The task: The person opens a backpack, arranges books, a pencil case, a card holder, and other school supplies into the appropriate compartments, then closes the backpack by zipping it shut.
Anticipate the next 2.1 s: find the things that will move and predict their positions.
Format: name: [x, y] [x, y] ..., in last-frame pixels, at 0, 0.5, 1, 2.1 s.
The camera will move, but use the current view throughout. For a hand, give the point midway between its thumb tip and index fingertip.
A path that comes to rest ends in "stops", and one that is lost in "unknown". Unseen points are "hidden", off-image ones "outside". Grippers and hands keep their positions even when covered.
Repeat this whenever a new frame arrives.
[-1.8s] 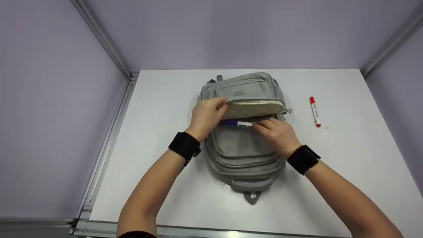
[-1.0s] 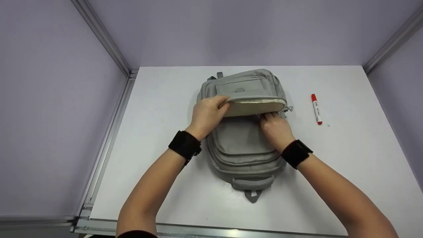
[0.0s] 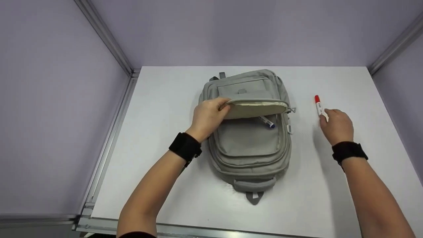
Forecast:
white marker with red cap: [320, 110] [320, 109] [320, 109] [303, 96]
right hand: [321, 113] [320, 115] [322, 120] [312, 102]

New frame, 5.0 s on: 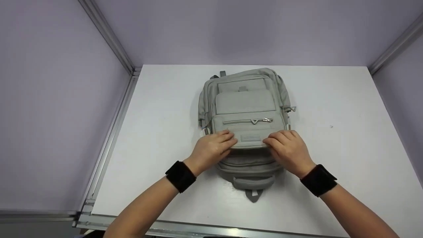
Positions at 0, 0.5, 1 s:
left hand: [234, 143] [233, 149] [213, 122]
right hand: [266, 140] [262, 150] [257, 148]

